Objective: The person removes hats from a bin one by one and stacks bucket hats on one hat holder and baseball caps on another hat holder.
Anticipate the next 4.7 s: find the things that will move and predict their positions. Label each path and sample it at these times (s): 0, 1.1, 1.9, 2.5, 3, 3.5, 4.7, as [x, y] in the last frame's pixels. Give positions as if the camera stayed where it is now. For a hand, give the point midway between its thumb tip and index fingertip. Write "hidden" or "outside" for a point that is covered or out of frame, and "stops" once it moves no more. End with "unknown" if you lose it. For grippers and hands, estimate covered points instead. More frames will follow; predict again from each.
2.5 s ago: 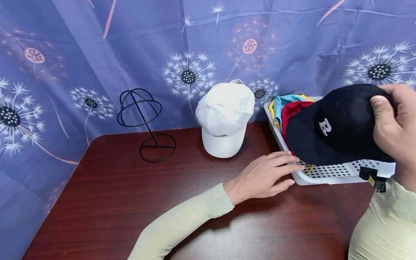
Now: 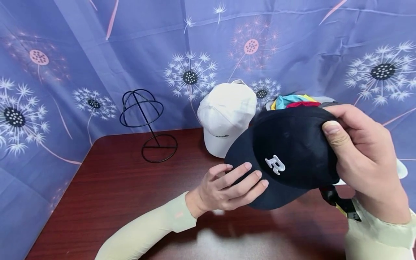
black baseball cap with white R: [289, 153] [268, 162] [254, 137] [248, 124] [249, 123] [243, 121] [235, 121]
left hand: [261, 180] [242, 185] [218, 167] [208, 161] [211, 160] [203, 156] [200, 158]
right hand: [323, 123] [299, 131] [306, 148] [256, 154] [260, 145] [284, 121] [293, 123]

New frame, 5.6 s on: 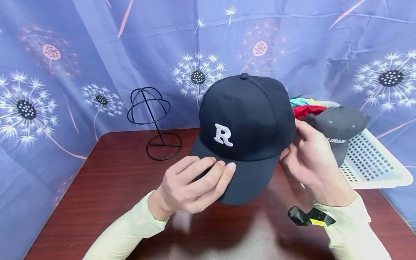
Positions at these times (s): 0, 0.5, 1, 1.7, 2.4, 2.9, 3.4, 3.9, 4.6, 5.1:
black baseball cap with white R: [244, 134] [251, 141] [247, 144] [236, 142] [231, 119] [231, 111] [231, 111] [230, 115] [232, 122] [233, 122]
left hand: [229, 168] [247, 185] [193, 138] [205, 114] [203, 89] [204, 85] [206, 85] [208, 88] [213, 99] [214, 98]
right hand: [287, 115] [287, 111] [283, 111] [276, 109] [270, 88] [270, 83] [267, 85] [264, 89] [260, 101] [258, 105]

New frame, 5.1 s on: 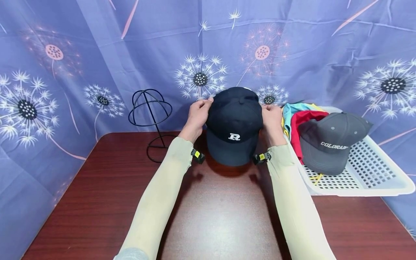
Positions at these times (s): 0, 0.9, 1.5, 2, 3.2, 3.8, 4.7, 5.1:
left hand: [215, 101] [216, 109] [214, 110] [215, 109] [209, 108] [210, 105] [248, 123] [267, 142]
right hand: [260, 110] [262, 108] [260, 113] [260, 111] [265, 107] [275, 100] [308, 87] [323, 87]

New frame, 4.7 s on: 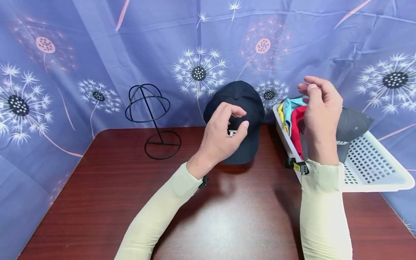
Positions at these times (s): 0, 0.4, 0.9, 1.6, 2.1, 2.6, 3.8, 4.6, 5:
gray Colorado baseball cap: [348, 131] [348, 131] [348, 131] [348, 131] [336, 137] [331, 143] [336, 154] [341, 152] [344, 152]
left hand: [248, 119] [268, 138] [286, 156] [306, 166] [310, 177] [310, 179] stops
right hand: [310, 81] [325, 82] [344, 85] [354, 102] [348, 110] [336, 119] [332, 129] [344, 125] [357, 123]

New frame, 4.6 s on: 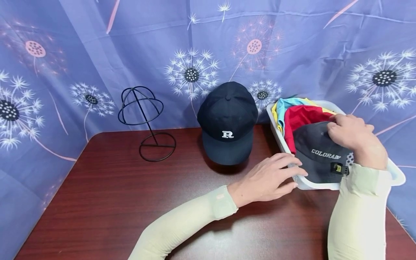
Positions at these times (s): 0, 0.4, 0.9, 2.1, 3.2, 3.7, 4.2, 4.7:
gray Colorado baseball cap: [323, 150] [325, 150] [326, 152] [344, 138] [339, 128] [307, 130] [287, 132] [274, 135]
left hand: [303, 180] [302, 179] [302, 179] [304, 177] [279, 162] [264, 155] [259, 151] [255, 155]
right hand: [335, 123] [348, 121] [343, 128] [375, 104] [397, 90] [353, 96] [331, 97] [315, 97]

